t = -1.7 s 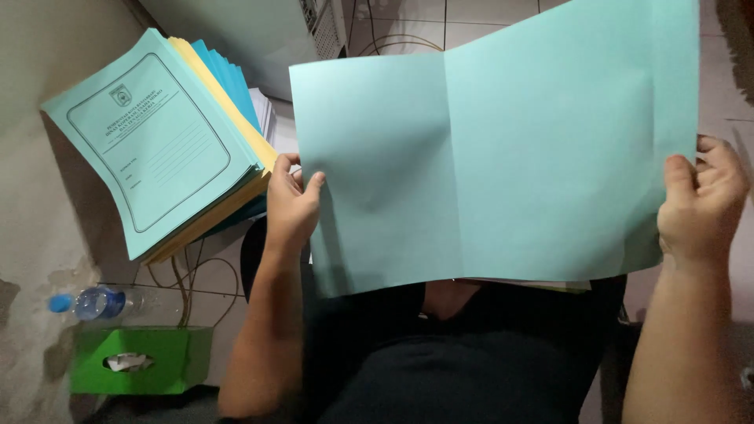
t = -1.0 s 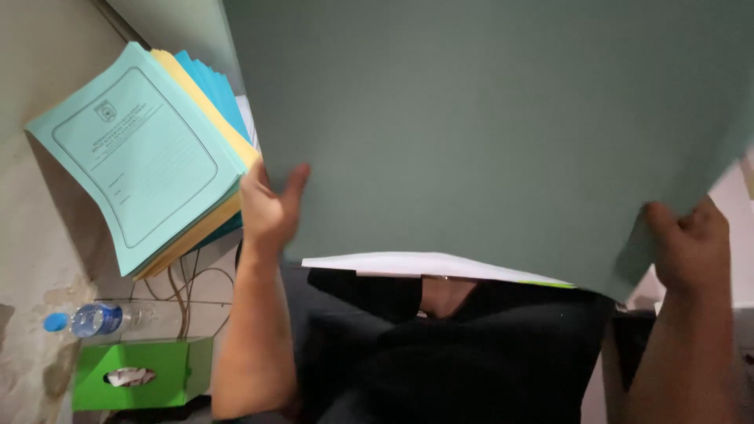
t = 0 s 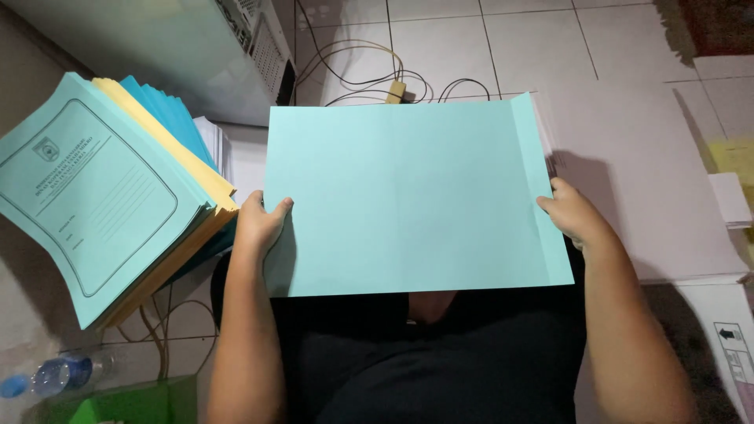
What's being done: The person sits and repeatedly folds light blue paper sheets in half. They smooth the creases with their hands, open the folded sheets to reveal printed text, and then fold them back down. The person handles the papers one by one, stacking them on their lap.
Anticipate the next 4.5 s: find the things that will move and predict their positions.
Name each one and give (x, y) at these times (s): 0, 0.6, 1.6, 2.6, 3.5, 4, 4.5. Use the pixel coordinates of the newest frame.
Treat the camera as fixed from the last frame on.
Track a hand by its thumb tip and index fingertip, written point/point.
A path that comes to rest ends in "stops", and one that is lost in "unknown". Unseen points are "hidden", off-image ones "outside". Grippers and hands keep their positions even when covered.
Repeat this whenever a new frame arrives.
light blue paper folder: (406, 196) (399, 195) (388, 192) (402, 195) (390, 219) stops
left hand: (288, 203)/(267, 202) (422, 220)/(415, 186) (414, 213)/(399, 181) (394, 213)/(389, 201) (195, 220)/(171, 202) (199, 208)/(195, 201) (178, 198)/(164, 191)
right hand: (534, 196)/(557, 180) (500, 245)/(500, 214) (486, 232)/(508, 199) (381, 156)/(393, 125) (335, 245)/(329, 208) stops

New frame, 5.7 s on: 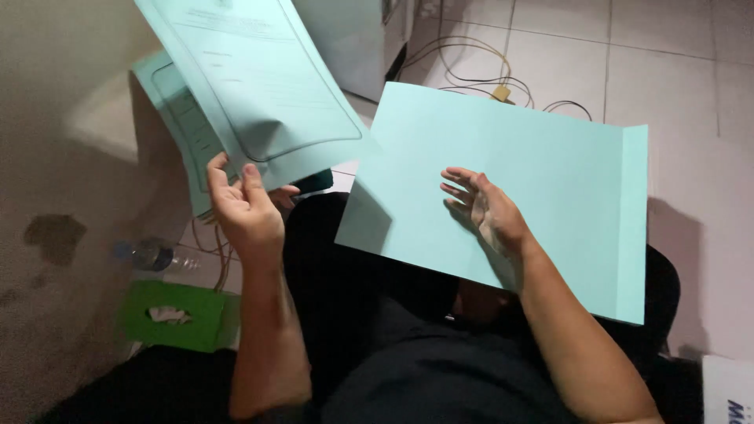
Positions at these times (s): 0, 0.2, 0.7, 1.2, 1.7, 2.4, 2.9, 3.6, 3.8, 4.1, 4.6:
light blue paper folder: (253, 65) (398, 152) (606, 149) (560, 206) (556, 201) (554, 201) (550, 203) (554, 172) (530, 148) (468, 185) (484, 191)
left hand: (246, 170)/(229, 155) (388, 203)/(380, 181) (489, 236)/(464, 269) (479, 234)/(485, 190) (481, 240)/(489, 194) (479, 250)/(487, 194) (478, 251)/(486, 194) (470, 212)/(486, 193) (461, 195)/(473, 183) (324, 180)/(366, 119) (463, 192)/(464, 166)
right hand: (481, 173)/(448, 168) (516, 200)/(488, 197) (632, 255)/(645, 232) (618, 281)/(641, 247) (613, 276)/(630, 245) (610, 276)/(627, 246) (591, 278)/(622, 249) (524, 224)/(512, 202) (472, 234)/(475, 204) (464, 242)/(471, 211) (459, 240)/(470, 205)

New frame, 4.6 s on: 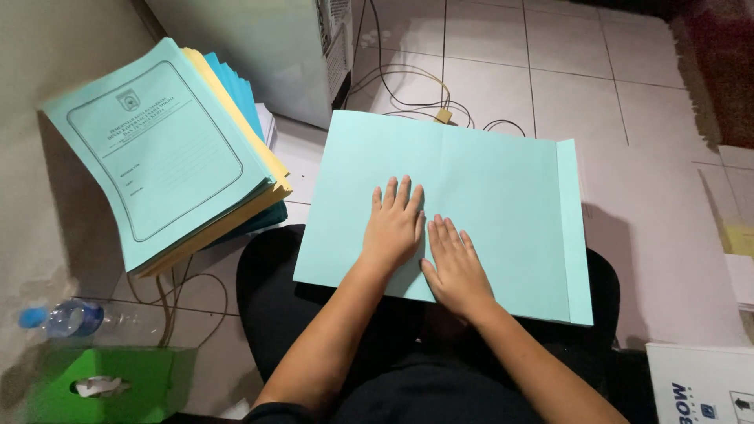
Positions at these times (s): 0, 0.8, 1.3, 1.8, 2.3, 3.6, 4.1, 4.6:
left hand: (422, 214)/(420, 188) (420, 211)/(418, 184) (413, 213)/(415, 185) (411, 208)/(410, 180) (430, 209)/(420, 180) (446, 205)/(438, 176) stops
right hand: (423, 261)/(429, 225) (426, 203)/(435, 174) (426, 164)/(435, 140) (423, 206)/(433, 176) (501, 264)/(519, 239) (533, 240)/(552, 216) (529, 219)/(548, 196) (528, 168)/(546, 152)

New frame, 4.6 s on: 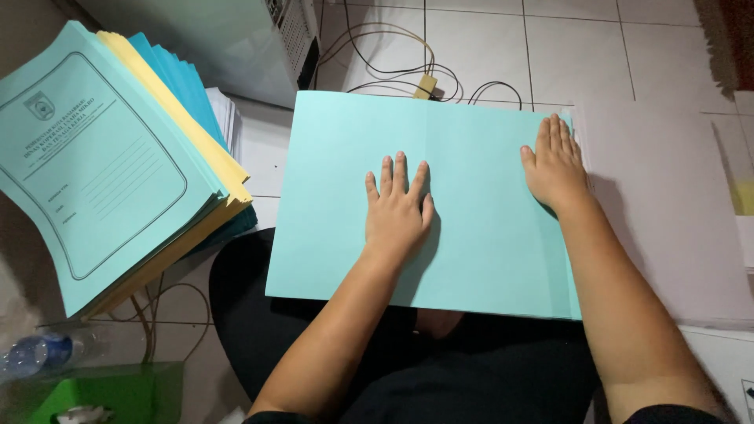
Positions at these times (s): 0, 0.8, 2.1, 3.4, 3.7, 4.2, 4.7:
left hand: (428, 198)/(423, 165) (386, 187)/(384, 155) (451, 228)/(444, 193) (416, 196)/(402, 165) (404, 204)/(400, 165) (401, 195)/(393, 161) (450, 238)/(440, 202)
right hand: (525, 146)/(545, 124) (399, 161)/(411, 124) (523, 200)/(547, 174) (422, 238)/(420, 195) (409, 133)/(417, 102) (523, 149)/(560, 132) (490, 187)/(525, 160)

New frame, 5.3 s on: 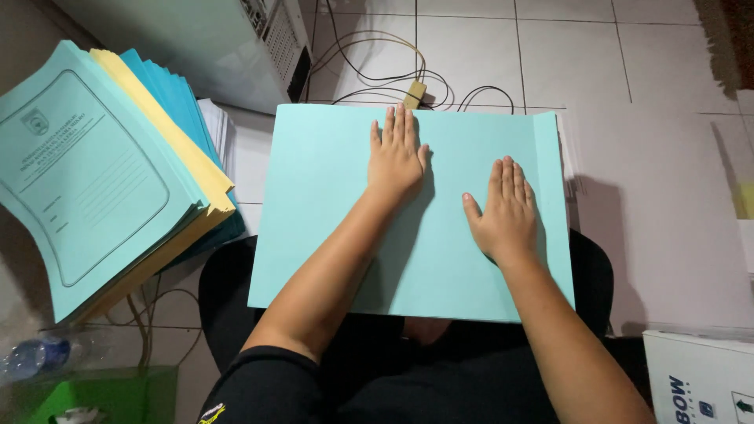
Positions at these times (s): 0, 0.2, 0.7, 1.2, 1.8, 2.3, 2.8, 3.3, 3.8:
light blue paper folder: (412, 210) (411, 213) (396, 230) stops
light blue paper folder: (73, 177) (73, 177) (73, 177) (73, 177) (73, 177) (73, 174) (78, 184) (154, 199) (489, 204)
left hand: (427, 146)/(408, 114) (434, 239)/(422, 201) (300, 238)/(302, 221) (192, 210)/(183, 188) (182, 211)/(176, 189) (186, 211)/(186, 199) (165, 201)/(168, 202) (226, 243)/(227, 218) (403, 238)/(405, 219)
right hand: (465, 196)/(499, 166) (464, 196)/(498, 166) (335, 242)/(353, 200) (303, 266)/(311, 221) (303, 267)/(311, 221) (302, 266)/(310, 220) (303, 267)/(310, 220) (320, 236)/(307, 226) (543, 258)/(544, 230)

